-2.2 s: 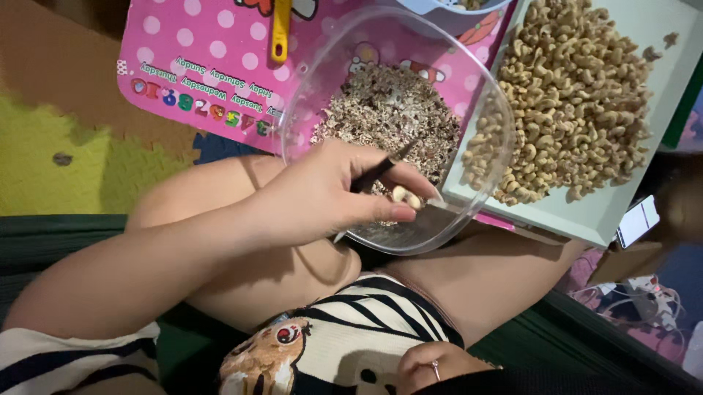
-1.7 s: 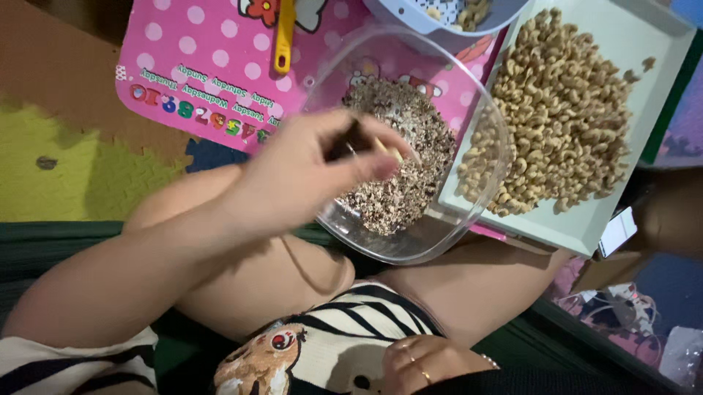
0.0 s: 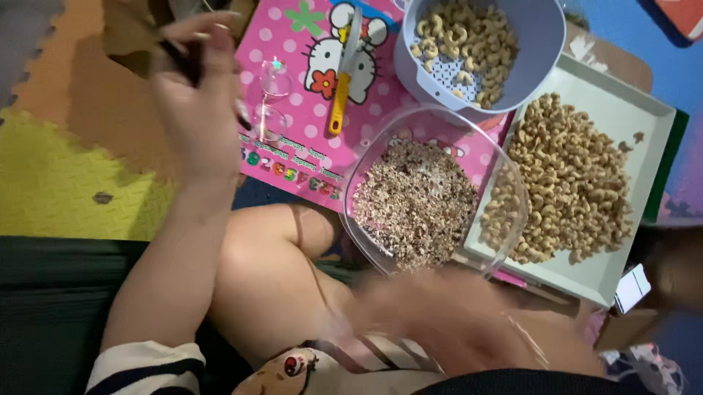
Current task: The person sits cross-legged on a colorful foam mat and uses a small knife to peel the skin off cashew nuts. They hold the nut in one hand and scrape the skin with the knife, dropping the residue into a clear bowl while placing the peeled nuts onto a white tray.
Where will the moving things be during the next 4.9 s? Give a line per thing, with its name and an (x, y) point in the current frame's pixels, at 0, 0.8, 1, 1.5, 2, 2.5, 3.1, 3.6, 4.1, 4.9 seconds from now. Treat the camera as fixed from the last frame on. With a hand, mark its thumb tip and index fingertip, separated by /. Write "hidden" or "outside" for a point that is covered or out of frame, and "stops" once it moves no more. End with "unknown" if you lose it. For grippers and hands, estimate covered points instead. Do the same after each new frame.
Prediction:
small black-handled knife: (185, 64) (393, 184) (431, 221) (425, 234) (453, 269) (467, 276) (462, 261) (466, 266) (462, 256) (464, 262)
cashew nut: hidden (432, 191) (480, 249) (476, 272) (476, 275) (476, 285) (472, 282) (472, 282) (472, 271) (472, 275)
left hand: (219, 32)/(224, 30) (443, 202)/(445, 187) (486, 259)/(476, 235) (472, 282)/(454, 242) (455, 274)/(450, 268) (464, 279)/(447, 272) (472, 268)/(452, 254) (469, 273)/(450, 259) (471, 261)/(453, 246) (461, 259)/(453, 255)
right hand: (320, 262)/(448, 358) (493, 251)/(535, 215) (500, 282)/(518, 244) (481, 292)/(466, 259) (465, 295)/(483, 263) (466, 300)/(484, 272) (460, 292)/(482, 268) (464, 291)/(481, 270) (456, 282)/(480, 266) (456, 290)/(478, 268)

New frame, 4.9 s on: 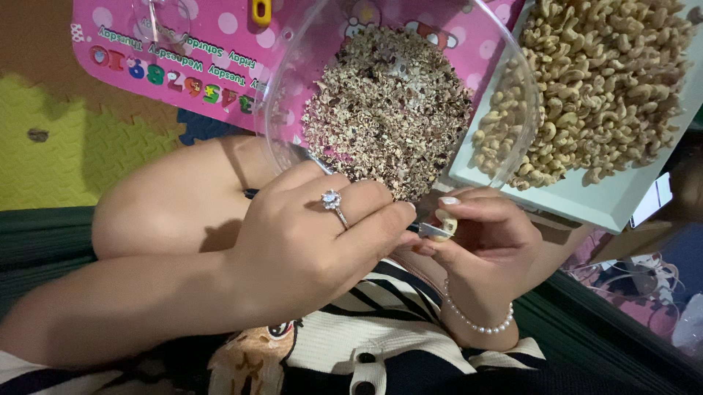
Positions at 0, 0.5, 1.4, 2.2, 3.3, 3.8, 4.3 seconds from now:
small black-handled knife: (417, 228) (414, 224) (410, 224) (408, 222) (410, 217) (415, 212) (415, 209)
cashew nut: (445, 225) (439, 227) (436, 228) (435, 228) (436, 221) (441, 216) (439, 212)
left hand: (411, 227)/(405, 215) (411, 218)/(399, 212) (415, 227)/(398, 217) (415, 222)/(397, 211) (415, 221)/(401, 207) (399, 209)/(401, 200) (383, 205)/(401, 199)
right hand: (422, 245)/(453, 216) (416, 242)/(443, 214) (417, 241)/(444, 216) (419, 242)/(440, 214) (422, 231)/(448, 215) (427, 240)/(459, 213) (432, 235)/(444, 208)

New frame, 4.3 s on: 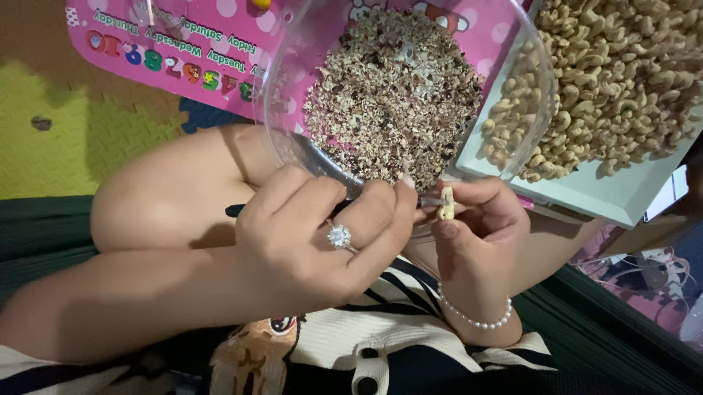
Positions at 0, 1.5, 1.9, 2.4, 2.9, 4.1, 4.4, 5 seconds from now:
small black-handled knife: (421, 202) (414, 224) (360, 221) (406, 203) (378, 195) (408, 242) (373, 234) (364, 231)
cashew nut: (446, 204) (453, 221) (454, 209) (452, 206) (446, 209) (460, 227) (457, 222) (448, 217)
left hand: (386, 198)/(406, 191) (396, 242)/(408, 223) (383, 222)/(397, 200) (383, 224)/(398, 201) (359, 221)/(374, 194) (393, 250)/(404, 234) (389, 247)/(403, 224) (379, 242)/(390, 225)
right hand: (438, 228)/(451, 200) (435, 238)/(466, 211) (437, 223)/(470, 204) (435, 223)/(467, 197) (431, 224)/(458, 201) (460, 245)/(479, 232) (455, 241)/(476, 232) (451, 234)/(464, 228)

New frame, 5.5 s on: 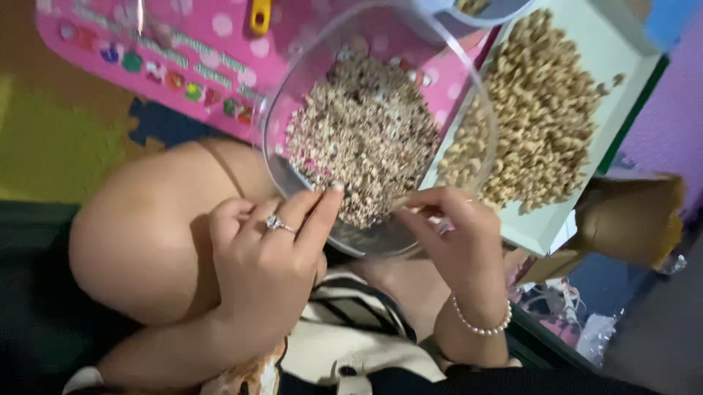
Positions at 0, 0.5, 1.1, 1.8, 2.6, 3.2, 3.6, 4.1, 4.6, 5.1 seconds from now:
small black-handled knife: (353, 223) (350, 203) (373, 208) (406, 255) (398, 255) (398, 256) (394, 248) (394, 247) (397, 252) (392, 247)
cashew nut: hidden hidden hidden (432, 245) (432, 255) (430, 260) (426, 257) (427, 253) (427, 243) (434, 236)
left hand: (306, 212)/(339, 196) (315, 229)/(341, 205) (328, 242)/(365, 212) (368, 258)/(398, 247) (368, 262)/(395, 246) (368, 263)/(395, 247) (371, 259)/(389, 242) (369, 258)/(388, 243) (375, 262)/(392, 245) (368, 258)/(386, 242)
right hand: (403, 214)/(412, 206) (646, 73)/(669, 67) (520, 94)/(525, 98) (431, 266)/(467, 244) (436, 270)/(465, 247) (438, 277)/(457, 243) (439, 270)/(457, 231) (439, 265)/(454, 225) (441, 262)/(457, 220) (431, 251)/(473, 222)

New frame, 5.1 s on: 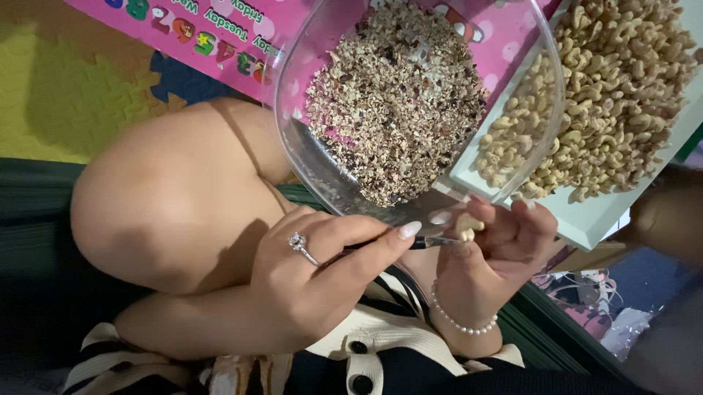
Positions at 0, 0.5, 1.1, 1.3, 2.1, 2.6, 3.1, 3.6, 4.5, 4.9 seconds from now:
small black-handled knife: (417, 242) (419, 241) (424, 242) (421, 240) (408, 215) (390, 214) (411, 220) (408, 222) (412, 235) (414, 244)
cashew nut: (468, 226) (461, 242) (457, 243) (454, 243) (449, 211) hidden hidden hidden hidden hidden
cashew nut: hidden hidden hidden hidden hidden hidden hidden (572, 198) (456, 229) (450, 237)
left hand: (388, 253)/(411, 236) (384, 248)/(414, 235) (402, 256)/(417, 237) (397, 252)/(413, 233) (383, 238)/(392, 223) (366, 229)/(375, 213) (384, 228)/(403, 219) (381, 231)/(402, 219) (386, 243)/(405, 230) (393, 252)/(405, 237)
right hand: (462, 243)/(518, 214) (431, 257)/(503, 229) (433, 262)/(498, 225) (433, 266)/(498, 217) (442, 221)/(468, 197) (641, 49)/(676, 64) (571, 159)/(584, 145) (580, 199)/(597, 194) (433, 253)/(469, 221) (437, 250)/(458, 229)

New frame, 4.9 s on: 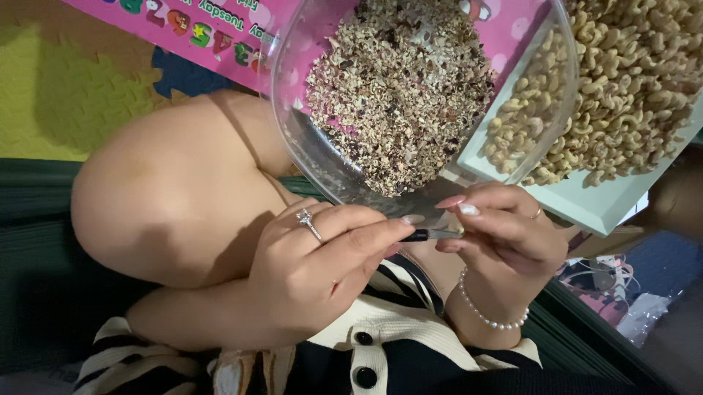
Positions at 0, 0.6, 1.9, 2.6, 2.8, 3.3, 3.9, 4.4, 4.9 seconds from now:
left hand: (397, 244)/(408, 228) (398, 236)/(412, 221) (401, 241)/(415, 228) (402, 238)/(417, 224) (409, 248)/(419, 230) (408, 245)/(420, 232) (405, 234)/(419, 222) (408, 233)/(417, 218) (404, 229)/(411, 215)
right hand: (443, 240)/(464, 218) (438, 242)/(463, 210) (449, 244)/(463, 220) (443, 244)/(471, 211) (455, 247)/(473, 221) (456, 247)/(467, 231) (448, 241)/(463, 212) (431, 246)/(462, 207) (429, 241)/(460, 204)

